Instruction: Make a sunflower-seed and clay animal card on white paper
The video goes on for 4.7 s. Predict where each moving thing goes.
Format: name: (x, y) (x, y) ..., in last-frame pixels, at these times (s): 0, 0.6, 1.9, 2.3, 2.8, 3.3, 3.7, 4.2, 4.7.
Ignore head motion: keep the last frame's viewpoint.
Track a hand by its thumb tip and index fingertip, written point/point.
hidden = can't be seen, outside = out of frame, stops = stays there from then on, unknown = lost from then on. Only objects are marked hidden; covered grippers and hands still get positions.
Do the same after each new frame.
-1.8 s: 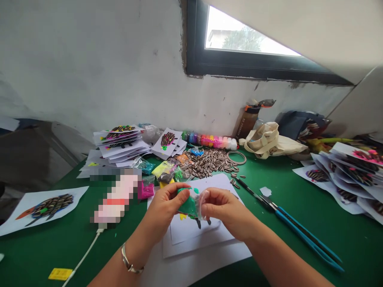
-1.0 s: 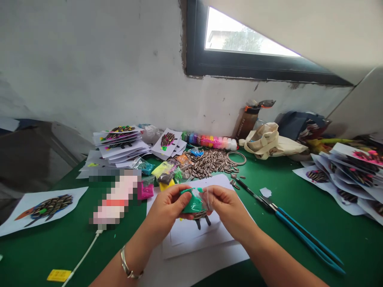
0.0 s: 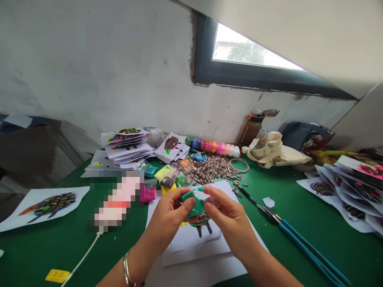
small plastic bag of green clay: (195, 203) (198, 209) (200, 215) (198, 216) (196, 217) (193, 217) (190, 216) (194, 202) (191, 201)
left hand: (199, 199)/(196, 195) (201, 203)/(201, 199) (202, 200)/(206, 213) (200, 200)/(204, 215) (199, 199)/(201, 214) (198, 197)/(199, 215) (195, 195)/(195, 211) (203, 202)/(200, 193) (199, 200)/(198, 201)
right hand: (205, 203)/(202, 192) (208, 203)/(205, 204) (207, 202)/(205, 202) (206, 204)/(202, 203) (204, 208)/(198, 203) (201, 210)/(196, 207) (198, 216)/(192, 206) (207, 200)/(200, 199) (201, 211)/(192, 204)

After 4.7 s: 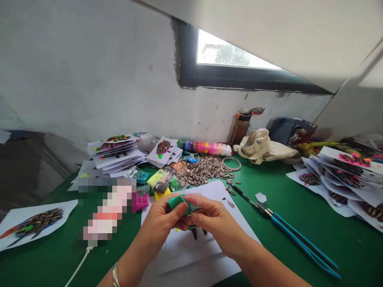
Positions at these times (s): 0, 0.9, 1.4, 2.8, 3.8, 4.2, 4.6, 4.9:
small plastic bag of green clay: (181, 206) (183, 211) (182, 209) (184, 208) (185, 206) (161, 190) (160, 184) (159, 183)
left hand: (190, 203)/(190, 204) (190, 202)/(190, 214) (187, 199)/(186, 209) (191, 201)/(188, 208) (192, 200)/(188, 205) (166, 182)/(162, 192) (163, 182)/(159, 181) (160, 182)/(149, 177)
right hand: (190, 214)/(182, 208) (188, 224)/(186, 230) (189, 221)/(184, 214) (191, 216)/(191, 215) (205, 196)/(206, 197) (212, 184)/(208, 193) (204, 194)/(205, 203) (208, 187)/(211, 203)

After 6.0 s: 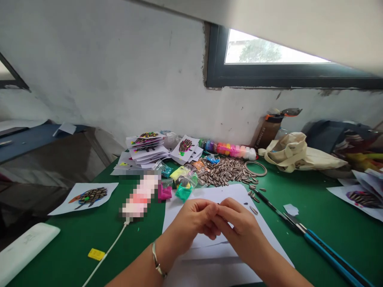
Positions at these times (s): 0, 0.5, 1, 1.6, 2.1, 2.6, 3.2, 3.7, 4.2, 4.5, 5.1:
small piece of green clay: (223, 203) (217, 210) hidden hidden hidden hidden hidden hidden (213, 205) (214, 204) hidden
left hand: (217, 202)/(222, 218) (217, 203)/(217, 215) (218, 205)/(217, 213) (217, 205)/(217, 216) (217, 204)/(218, 220) (218, 207)/(216, 216) (220, 208)/(216, 218) (220, 212)/(217, 221) (218, 207)/(211, 214) (216, 202)/(212, 210) (211, 195)/(205, 206)
right hand: (215, 213)/(212, 224) (216, 213)/(212, 209) (217, 209)/(212, 212) (218, 210)/(213, 215) (217, 211)/(215, 221) (217, 211)/(212, 215) (216, 212)/(212, 218) (217, 211)/(213, 218) (217, 210)/(218, 219) (221, 204)/(220, 216) (224, 201)/(226, 211)

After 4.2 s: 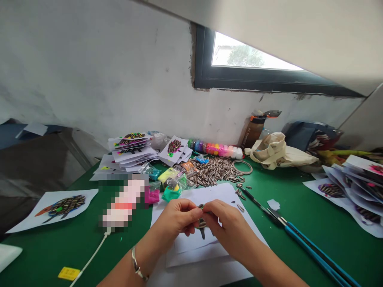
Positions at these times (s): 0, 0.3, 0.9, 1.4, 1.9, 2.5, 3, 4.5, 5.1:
left hand: (206, 209)/(199, 217) (203, 204)/(199, 212) (198, 198)/(192, 209) (195, 194)/(190, 209) (197, 197)/(191, 207) (196, 197)/(191, 203) (194, 196)/(193, 202) (193, 198)/(193, 204) (195, 199)/(193, 206)
right hand: (205, 212)/(206, 222) (209, 206)/(207, 218) (212, 202)/(214, 212) (212, 202)/(214, 213) (214, 201)/(212, 206) (217, 203)/(211, 200) (216, 207)/(210, 209) (217, 211)/(212, 213) (217, 209)/(211, 213)

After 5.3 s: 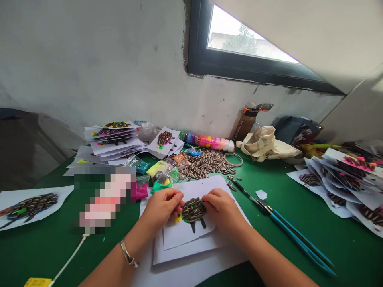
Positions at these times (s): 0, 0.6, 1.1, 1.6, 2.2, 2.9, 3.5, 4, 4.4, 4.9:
left hand: (186, 194)/(184, 201) (187, 194)/(185, 200) (192, 192)/(187, 208) (190, 190)/(190, 205) (185, 194)/(181, 211) (184, 194)/(181, 210) (175, 191)/(177, 197) (174, 193)/(178, 192) (174, 192)/(178, 192) (173, 190)/(176, 191)
right hand: (207, 201)/(201, 205) (207, 201)/(202, 206) (202, 203)/(197, 200) (201, 203)/(195, 203) (199, 207)/(193, 206) (201, 208)/(193, 209) (219, 192)/(213, 186) (212, 198)/(203, 193) (210, 197)/(203, 197) (208, 197)/(203, 197)

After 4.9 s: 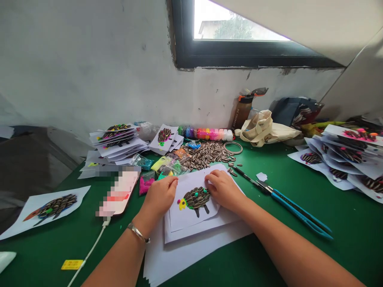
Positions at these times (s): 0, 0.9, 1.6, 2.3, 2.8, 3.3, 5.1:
white card with sunflower-seed animal: (193, 203) (193, 203) (197, 188) (203, 175) (195, 179) (190, 180) hidden
left hand: (175, 180)/(180, 181) (173, 181)/(176, 180) (175, 182)/(177, 179) (177, 176)/(179, 181) (181, 177)/(182, 184) (177, 174)/(179, 180) (167, 168)/(173, 178)
right hand: (209, 184)/(205, 185) (220, 207)/(205, 184) (217, 178)/(214, 169) (221, 172)/(222, 161) (214, 172)/(212, 173) (205, 177)/(206, 181) unknown

